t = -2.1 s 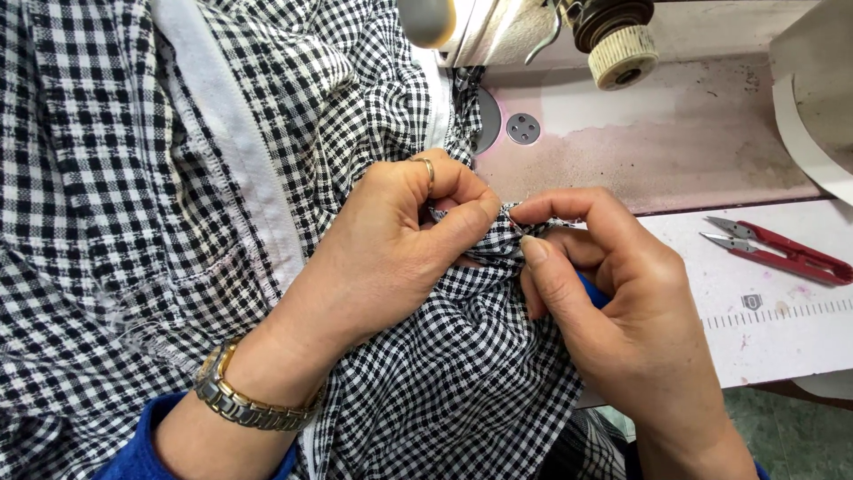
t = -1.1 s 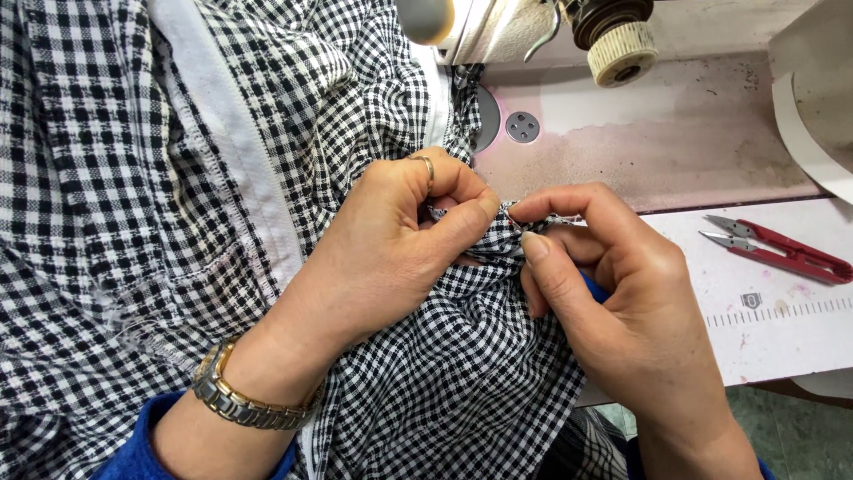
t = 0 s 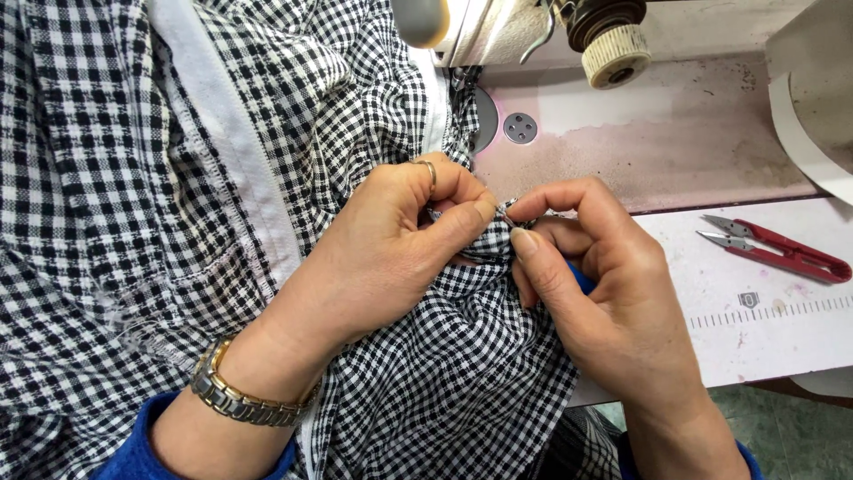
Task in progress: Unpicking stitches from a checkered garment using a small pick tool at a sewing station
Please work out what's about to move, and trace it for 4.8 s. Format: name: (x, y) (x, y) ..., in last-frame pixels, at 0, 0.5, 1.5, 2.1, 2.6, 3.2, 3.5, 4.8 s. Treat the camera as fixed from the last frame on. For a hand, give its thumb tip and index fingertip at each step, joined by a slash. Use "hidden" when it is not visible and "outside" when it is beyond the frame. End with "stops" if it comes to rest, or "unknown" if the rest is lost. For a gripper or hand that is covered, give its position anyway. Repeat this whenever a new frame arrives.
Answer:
blue-handled pick tool: (577, 275) (582, 180) (578, 284) (574, 283) (575, 284) (589, 252) (596, 235) (680, 158)
left hand: (493, 202)/(489, 228) (486, 198)/(490, 223) (490, 196)/(489, 224) (488, 201)/(488, 224) (491, 199)/(490, 223) (495, 223)/(497, 219) (497, 213)/(498, 217) (513, 214)/(510, 210)
right hand: (515, 239)/(513, 222) (592, 200)/(573, 197) (523, 247)/(515, 221) (517, 242)/(514, 221) (518, 244)/(515, 218) (616, 255)/(583, 221) (526, 231)/(533, 196) (628, 171)/(630, 177)

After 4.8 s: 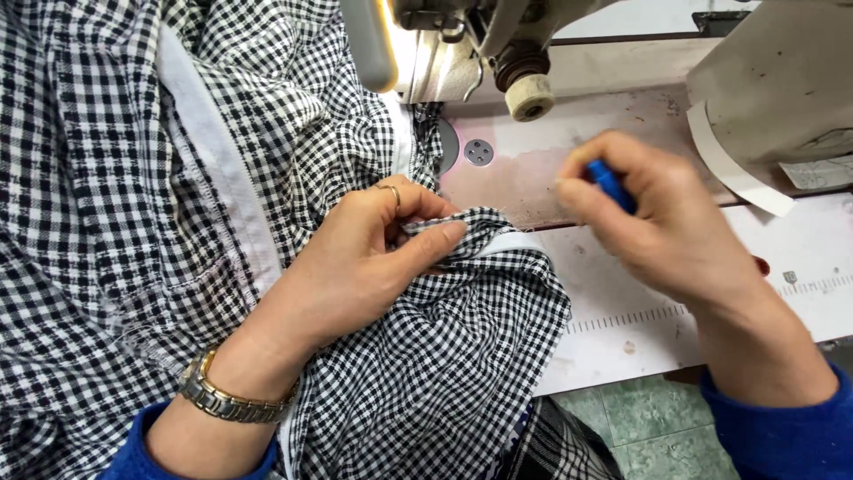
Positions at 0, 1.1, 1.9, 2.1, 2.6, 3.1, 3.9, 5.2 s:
black and white checkered garment: (280, 220) (285, 235) (293, 230) (287, 227) (295, 224) (297, 224) (288, 206) (284, 219)
blue-handled pick tool: (604, 180) (591, 254) (662, 176) (638, 158) (627, 151) (622, 156) (708, 188) (708, 188)
red thread snips: (761, 265) (761, 265) (761, 265) (761, 265) (761, 265) (761, 265) (670, 255) hidden
left hand: (461, 230)/(461, 227) (424, 257)/(438, 260) (450, 256)/(451, 224) (446, 259)/(463, 229) (474, 225)/(467, 236) (499, 248)/(485, 233) (517, 222)/(506, 236) (481, 176)/(473, 204)
right hand: (559, 191)/(562, 196) (542, 259)/(523, 253) (585, 195)/(591, 199) (567, 171)/(568, 176) (562, 156)/(570, 169) (561, 161)/(560, 164) (684, 279)/(650, 230) (538, 226)/(548, 257)

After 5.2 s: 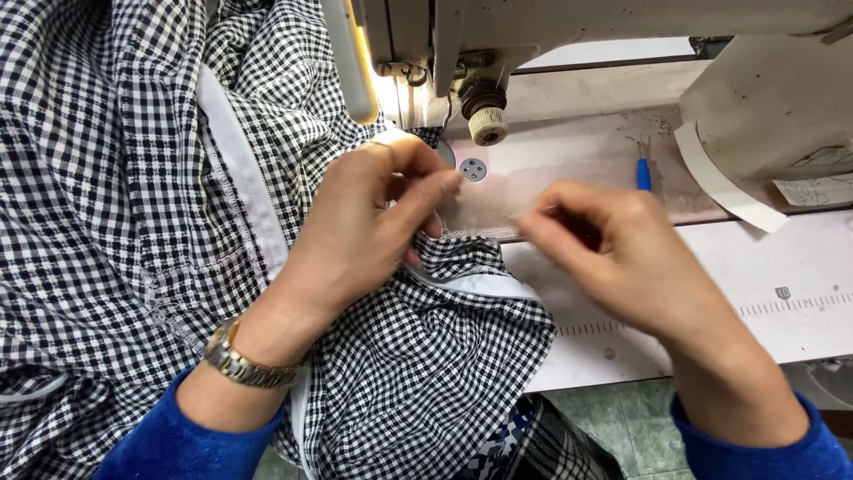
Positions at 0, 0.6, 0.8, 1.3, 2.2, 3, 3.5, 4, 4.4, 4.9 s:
black and white checkered garment: (293, 213) (327, 294) (327, 294) (327, 294) (327, 294) (326, 285) (297, 207) (302, 193) stops
blue-handled pick tool: (644, 171) (644, 171) (644, 171) (630, 193) (639, 180) (639, 180) (639, 180) (639, 180) (627, 160) (465, 212)
red thread snips: hidden (571, 212) (603, 223) stops
left hand: (461, 178)/(455, 202) (326, 110)/(322, 135) (394, 165)/(391, 177) (369, 192)/(475, 123) (366, 188)/(424, 179) (445, 214)/(450, 208) (447, 209)/(440, 210) (438, 205)/(433, 219) (441, 204)/(439, 213) (441, 202)/(443, 216)
right hand: (518, 225)/(530, 254) (559, 213)/(568, 173) (633, 189)/(640, 181) (643, 172)/(642, 164) (475, 211)/(467, 184) (475, 268)/(479, 222) (474, 224)/(469, 176) (669, 124)/(646, 138) (639, 185)/(644, 154) (477, 234)/(446, 246)

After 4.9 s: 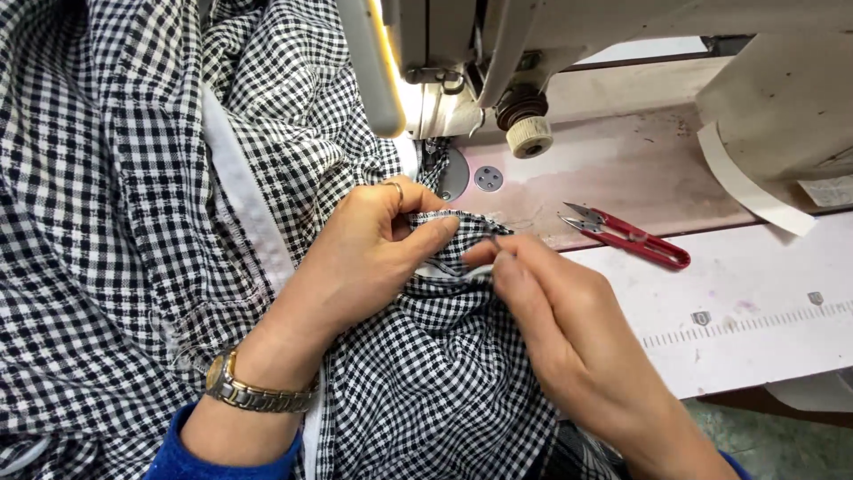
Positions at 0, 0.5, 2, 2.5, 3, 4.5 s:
blue-handled pick tool: (496, 245) (490, 215) (526, 281) (525, 282) (522, 282) (532, 289)
left hand: (454, 220)/(455, 234) (449, 220)/(459, 228) (434, 249)/(464, 227) (435, 246)/(459, 226) (451, 219)/(453, 231) (457, 227)/(464, 225)
right hand: (500, 260)/(463, 270) (500, 240)/(473, 226) (485, 252)/(477, 225) stops

